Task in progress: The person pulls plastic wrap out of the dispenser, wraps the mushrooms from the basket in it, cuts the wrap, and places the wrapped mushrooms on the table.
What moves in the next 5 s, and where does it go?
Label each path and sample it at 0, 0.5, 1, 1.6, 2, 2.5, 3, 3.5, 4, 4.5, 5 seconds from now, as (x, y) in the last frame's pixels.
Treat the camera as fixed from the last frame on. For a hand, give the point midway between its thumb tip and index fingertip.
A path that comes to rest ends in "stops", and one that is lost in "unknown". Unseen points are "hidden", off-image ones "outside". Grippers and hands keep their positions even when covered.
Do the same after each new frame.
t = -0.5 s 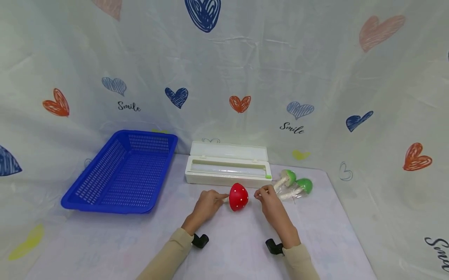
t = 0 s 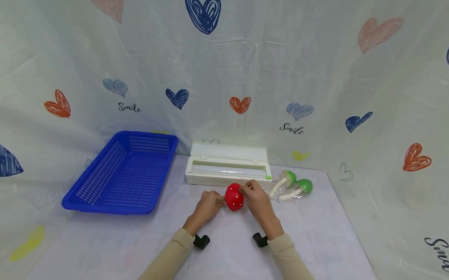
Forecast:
red-capped toy mushroom: (233, 198) (232, 199) (231, 199) (230, 199) (230, 200) (230, 199) (233, 195) (232, 190) (234, 177) stops
sheet of clear plastic wrap: (230, 204) (223, 205) (217, 205) (216, 204) (220, 203) (223, 201) (226, 199) (227, 192) (228, 179) (227, 177) (227, 176)
left hand: (223, 204) (216, 200) (194, 221) (192, 214) (206, 199) (215, 195) (216, 202) (213, 194) (214, 183) stops
right hand: (240, 192) (235, 195) (233, 195) (234, 195) (233, 196) (233, 195) (241, 191) (245, 191) (242, 183) (239, 178) (238, 176)

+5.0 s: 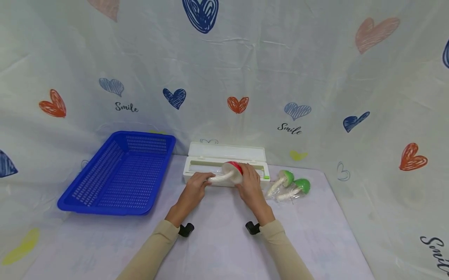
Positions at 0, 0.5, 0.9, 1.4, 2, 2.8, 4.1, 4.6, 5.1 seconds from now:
red-capped toy mushroom: (230, 174) (233, 174) (236, 173) (240, 174) (242, 186) (240, 191) (236, 201) (231, 198) (232, 191)
sheet of clear plastic wrap: (225, 176) (227, 175) (229, 173) (232, 173) (233, 182) (231, 186) (228, 197) (223, 194) (226, 191)
left hand: (210, 180) (212, 178) (213, 176) (215, 175) (217, 187) (214, 192) (214, 210) (209, 203) (210, 195)
right hand: (236, 176) (238, 175) (240, 174) (243, 175) (244, 189) (239, 189) (240, 202) (234, 201) (233, 194)

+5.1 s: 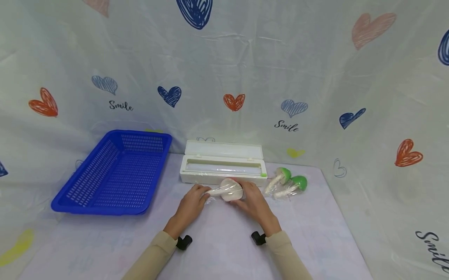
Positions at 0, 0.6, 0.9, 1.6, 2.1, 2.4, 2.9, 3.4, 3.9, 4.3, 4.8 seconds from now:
small green slide cutter: (264, 175) (264, 175) (264, 175) (264, 175) (264, 173) (264, 175) (262, 174) (260, 173) (250, 173) (249, 173) (244, 173)
left hand: (207, 194) (208, 195) (219, 188) (253, 175) (262, 175) (262, 175) (259, 175) (257, 176) (247, 175) (248, 176) (242, 176)
right hand: (230, 192) (246, 182) (259, 174) stops

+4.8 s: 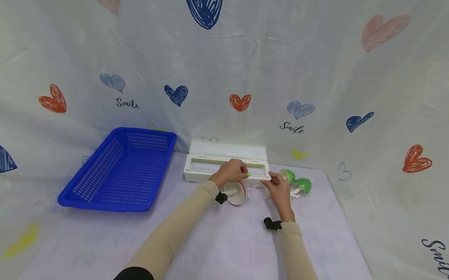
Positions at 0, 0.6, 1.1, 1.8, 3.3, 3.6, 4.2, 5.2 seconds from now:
red-capped toy mushroom: (235, 194) (235, 194) (235, 194) (235, 194) (230, 199) (232, 196) (229, 196) (226, 199)
sheet of clear plastic wrap: (237, 194) (237, 194) (237, 194) (237, 194) (225, 199) (227, 197) (223, 197) (221, 198)
small green slide cutter: (248, 174) (230, 173) (212, 171) (207, 171) (188, 170) stops
left hand: (245, 177) (227, 176) (210, 174) (204, 173) (210, 193) (211, 198) (208, 198) (204, 195)
right hand: (264, 178) (263, 178) (264, 178) (265, 179) (265, 178) (263, 186) (241, 202) (240, 194)

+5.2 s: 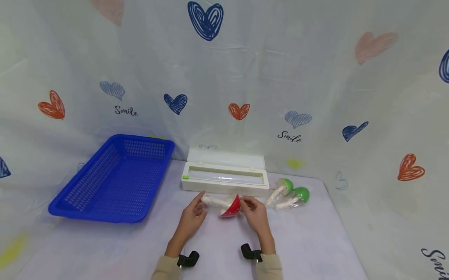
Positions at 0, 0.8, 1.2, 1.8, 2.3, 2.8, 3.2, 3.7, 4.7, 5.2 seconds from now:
left hand: (202, 203) (205, 204) (207, 205) stops

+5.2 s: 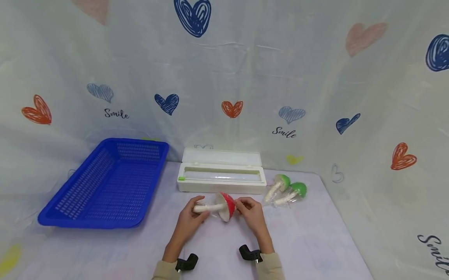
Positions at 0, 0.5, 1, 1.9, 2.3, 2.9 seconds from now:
red-capped toy mushroom: (221, 207) (221, 207) (222, 208) (229, 206) (251, 207) (302, 215)
sheet of clear plastic wrap: (217, 208) (218, 208) (219, 209) (226, 206) (248, 209) (298, 216)
left hand: (205, 208) (205, 210) (207, 212) (207, 209) (228, 217) (280, 225)
right hand: (234, 204) (233, 204) (234, 205) (241, 200) (267, 202) (322, 208)

